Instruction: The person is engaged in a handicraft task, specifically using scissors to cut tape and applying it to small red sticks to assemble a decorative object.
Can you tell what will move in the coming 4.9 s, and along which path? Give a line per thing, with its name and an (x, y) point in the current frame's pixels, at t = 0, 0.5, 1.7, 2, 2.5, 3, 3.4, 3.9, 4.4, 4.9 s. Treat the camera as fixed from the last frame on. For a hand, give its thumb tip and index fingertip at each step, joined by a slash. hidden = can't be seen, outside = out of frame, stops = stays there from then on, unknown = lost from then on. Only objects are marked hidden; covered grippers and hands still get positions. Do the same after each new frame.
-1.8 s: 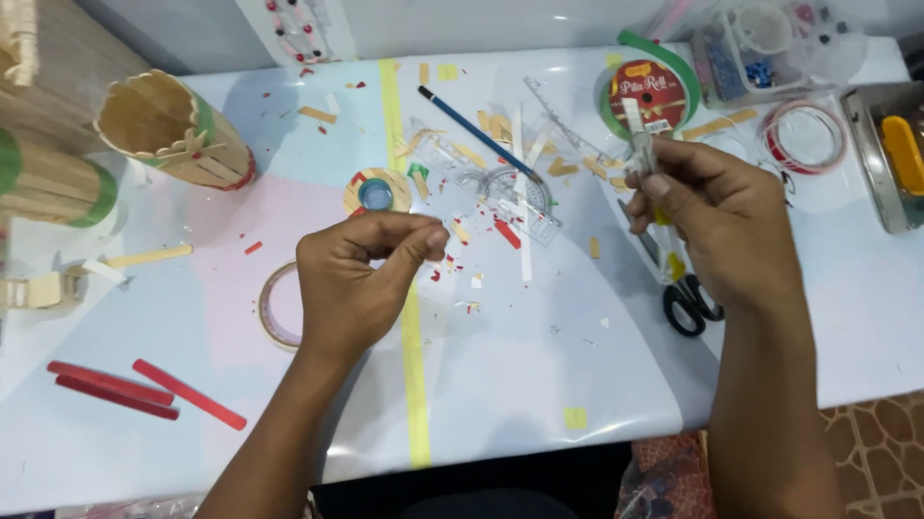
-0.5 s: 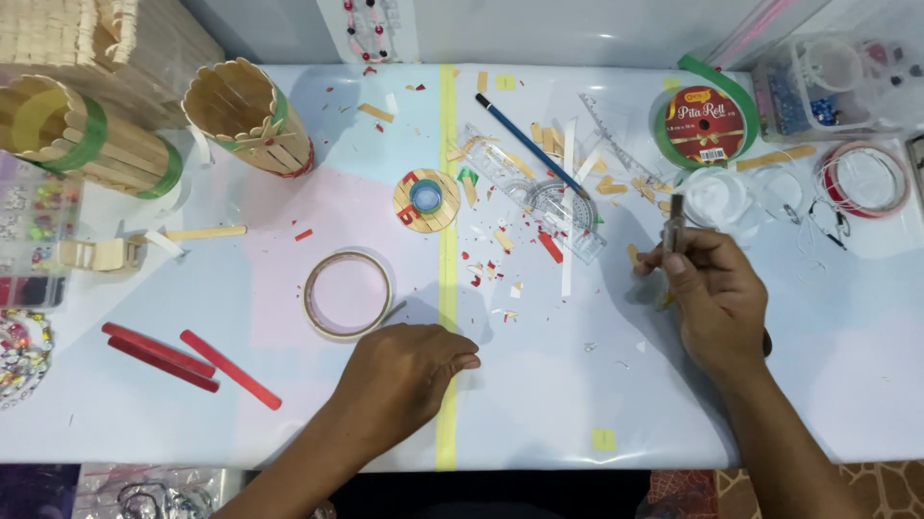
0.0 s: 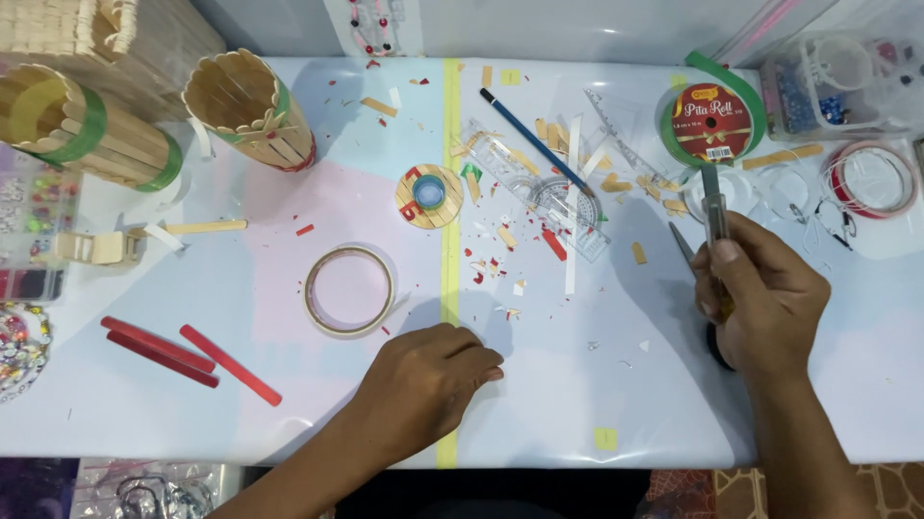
clear and yellow utility knife: (718, 238) (742, 233) (708, 263) (696, 270) outside (685, 319) (667, 313) stops
tiny red stick piece: hidden hidden hidden hidden hidden hidden hidden (479, 272) (497, 257) (510, 244)
left hand: (495, 365)/(487, 367) (484, 329)/(488, 323) (603, 505)/(628, 411) (586, 505)/(625, 421) (576, 483)/(607, 390) (450, 250)/(457, 234) (467, 260)/(469, 249) (473, 259)/(469, 262) (487, 261)/(490, 253) (502, 249)/(502, 255)
right hand: (724, 243)/(718, 208) (741, 261)/(737, 201) (693, 255)/(689, 245) (684, 265)/(680, 237) outside (670, 318)/(656, 281) (658, 313)/(661, 301) (576, 292)/(578, 278) (511, 262)/(500, 261) (523, 252)/(511, 261)

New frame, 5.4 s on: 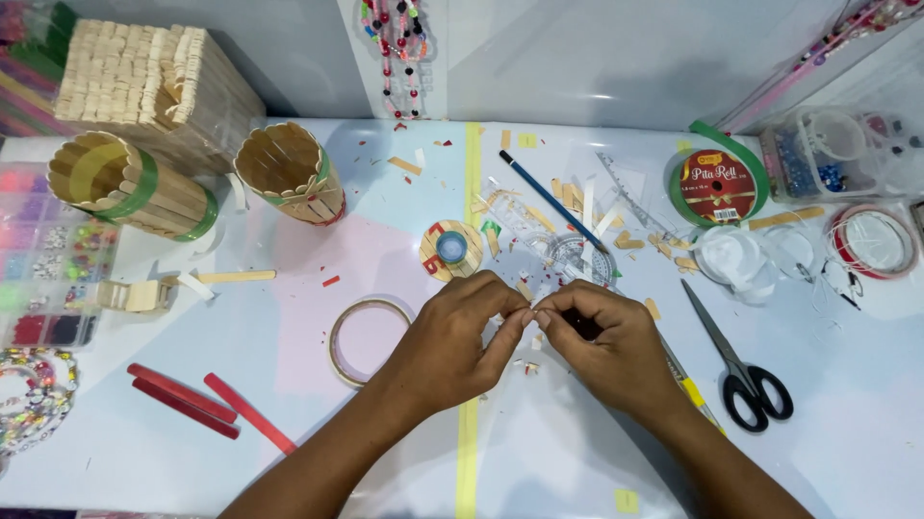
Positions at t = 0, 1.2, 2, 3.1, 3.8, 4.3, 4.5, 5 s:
clear and yellow utility knife: (686, 383) (686, 383) (686, 383) (686, 383) (689, 382) (639, 341) (583, 333) (605, 343)
tiny red stick piece: (531, 307) (533, 304) (538, 311) (539, 323) (514, 294) (523, 298) (529, 303) (544, 313)
left hand: (522, 314)/(529, 316) (517, 301)/(524, 306) (534, 309)/(536, 309) (527, 320)/(535, 318) (508, 293)/(511, 295) (511, 298)/(517, 302) (519, 303)/(522, 307) (535, 314)/(532, 319)
right hand: (544, 315)/(532, 321) (556, 301)/(540, 310) (547, 320)/(550, 304) (547, 325)/(548, 322) (652, 345)/(674, 346) (618, 313)/(597, 304) (578, 323)/(557, 304) (549, 322)/(558, 323)

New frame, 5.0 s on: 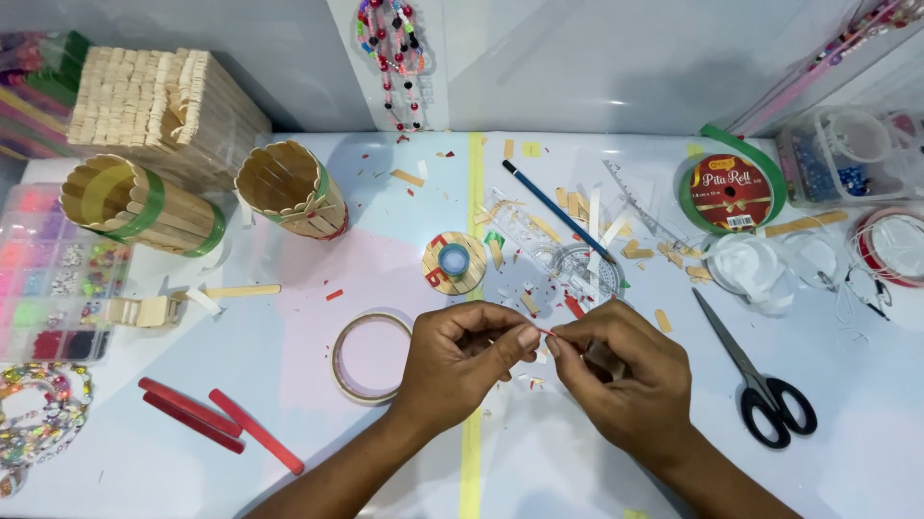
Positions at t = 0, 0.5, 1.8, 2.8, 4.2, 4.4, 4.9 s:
clear and yellow utility knife: (606, 363) (570, 361) (581, 353) (581, 354) (590, 361) stops
tiny red stick piece: (544, 330) (532, 327) (540, 328) (534, 323) (531, 318) stops
left hand: (534, 332)/(533, 336) (523, 324)/(536, 321) (536, 335)/(539, 327) (531, 331)/(537, 322) (530, 327)/(536, 324) (529, 327)/(536, 324) (529, 326)/(534, 315)
right hand: (550, 340)/(558, 342) (542, 347)/(540, 334) (557, 347)/(549, 314) (554, 342)/(545, 308) stops

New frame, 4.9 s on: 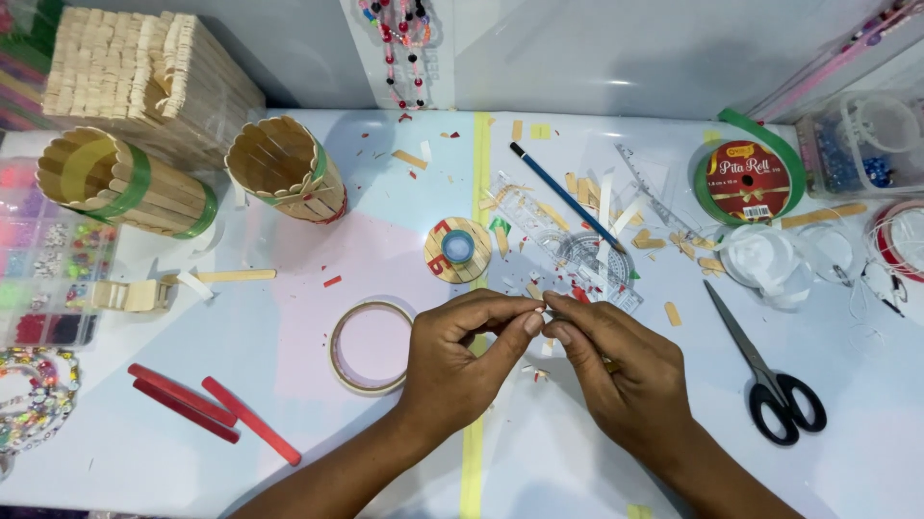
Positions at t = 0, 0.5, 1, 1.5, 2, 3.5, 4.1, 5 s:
clear and yellow utility knife: (605, 360) (606, 361) (606, 362) (604, 365) (601, 366) (614, 359) (664, 359) (715, 359)
tiny red stick piece: (540, 310) (541, 310) (541, 310) (540, 309) (542, 311) (541, 317) (505, 284) (548, 322)
left hand: (539, 321)/(544, 309) (539, 320)/(547, 311) (538, 321)/(546, 312) (538, 321)/(543, 310) (539, 322)/(544, 308) (542, 333)/(550, 302) (504, 300)/(514, 268) (537, 329)/(563, 313)
right hand: (555, 333)/(555, 294) (553, 333)/(553, 297) (554, 331)/(554, 298) (553, 332)/(552, 303) (550, 331)/(556, 302) (564, 338)/(566, 335) (633, 337)/(652, 335) (553, 325)/(560, 320)

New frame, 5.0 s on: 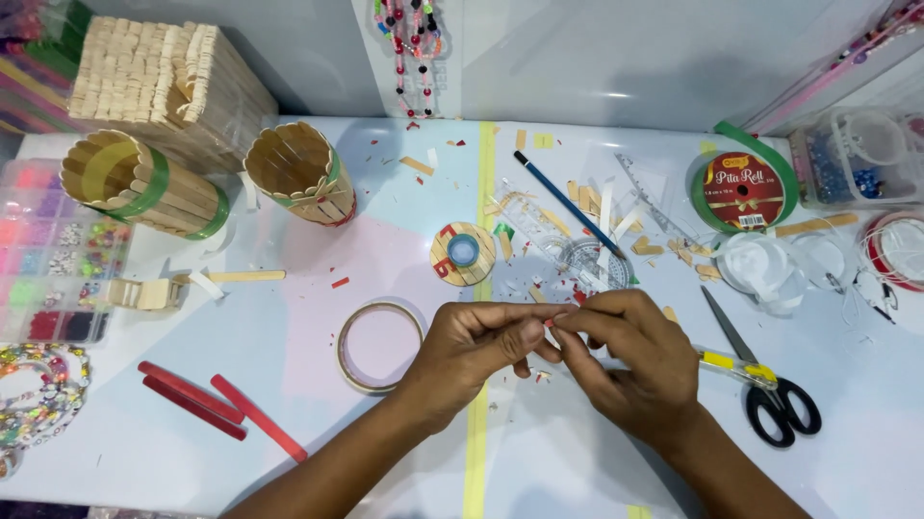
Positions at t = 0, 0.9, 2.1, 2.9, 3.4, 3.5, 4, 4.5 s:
tiny red stick piece: (553, 320) (545, 340) (542, 322) (544, 314) (515, 299) (510, 303) (472, 270) (469, 267)
left hand: (543, 327)/(568, 313) (541, 331)/(552, 327) (532, 313)/(543, 308) (480, 279)/(499, 260) (453, 278)/(477, 221) (450, 284)/(481, 218) (448, 259)/(476, 228) (452, 257)/(474, 226)
right hand: (558, 323)/(566, 319) (550, 354)/(552, 342) (548, 332)/(555, 320) (549, 327)/(556, 315) (527, 314)/(524, 307) (517, 317)/(517, 310) (482, 276)/(477, 275) (478, 274)/(476, 273)

